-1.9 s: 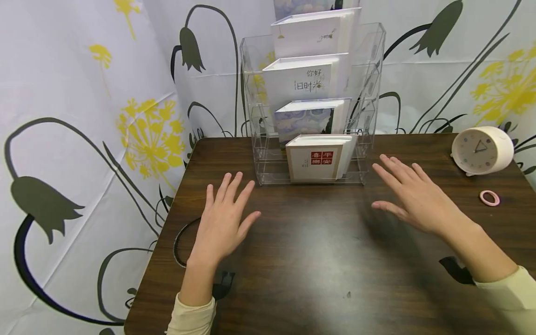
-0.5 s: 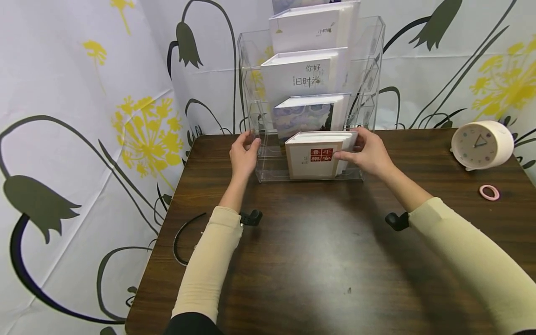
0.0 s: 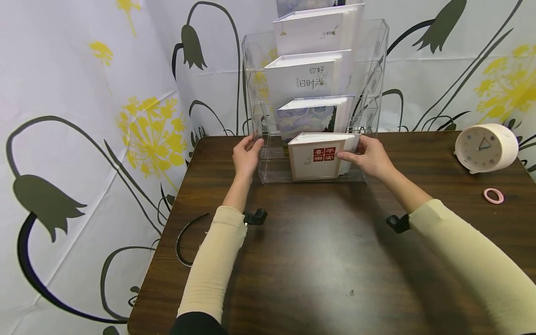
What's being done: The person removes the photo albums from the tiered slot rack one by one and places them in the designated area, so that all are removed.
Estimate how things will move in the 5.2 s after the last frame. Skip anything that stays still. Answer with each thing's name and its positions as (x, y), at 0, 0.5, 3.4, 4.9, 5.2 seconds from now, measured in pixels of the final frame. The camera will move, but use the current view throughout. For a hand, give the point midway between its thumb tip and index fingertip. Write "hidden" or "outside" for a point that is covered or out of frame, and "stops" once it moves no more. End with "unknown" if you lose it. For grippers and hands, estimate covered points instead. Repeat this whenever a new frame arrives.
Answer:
cream photo album with red Chinese characters: (321, 157) (320, 158) (417, 166) stops
right hand: (329, 151) (330, 152) (422, 175) (421, 187) (405, 159)

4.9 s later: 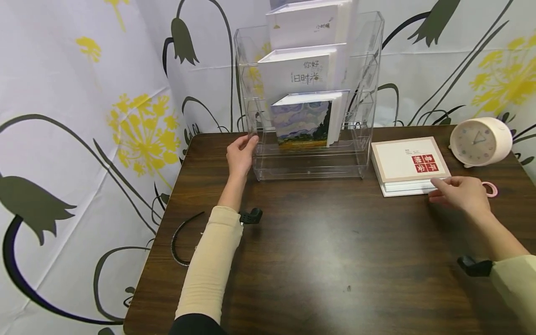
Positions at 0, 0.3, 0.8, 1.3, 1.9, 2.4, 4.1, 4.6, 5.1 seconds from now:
small photo album with wheat field painting cover: (307, 123) (307, 123) (307, 123) (306, 122) (306, 126) (302, 128) (445, 213) (444, 217) (443, 218)
right hand: (417, 182) (400, 155) (344, 121) (323, 115) (317, 123) (314, 126) (446, 229) (445, 233) (444, 246)

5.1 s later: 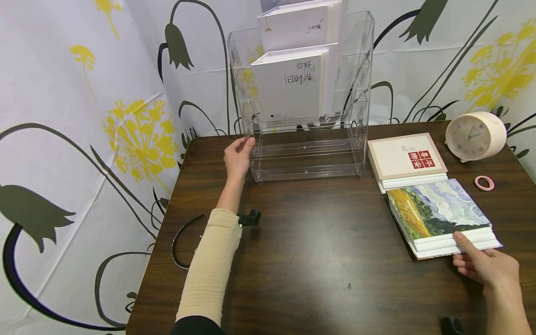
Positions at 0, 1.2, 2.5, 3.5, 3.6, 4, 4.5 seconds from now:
small photo album with wheat field painting cover: (441, 213) (436, 214) (414, 225) stops
right hand: (442, 241) (438, 238) (319, 89) (310, 89) (309, 89) (304, 85) unknown

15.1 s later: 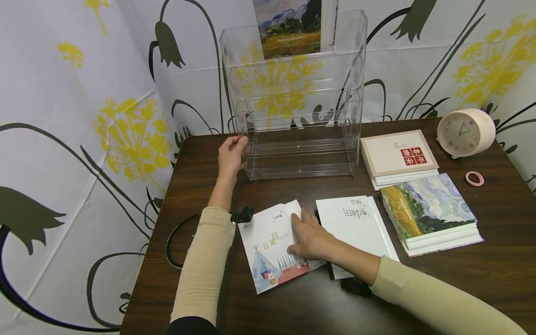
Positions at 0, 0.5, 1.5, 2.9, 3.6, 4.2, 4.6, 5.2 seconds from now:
left hand: (236, 138) (236, 138) (236, 138) (236, 138) (230, 128) (220, 65) (241, 29) (260, 17)
right hand: (280, 230) (277, 234) (334, 137) (337, 129) stops

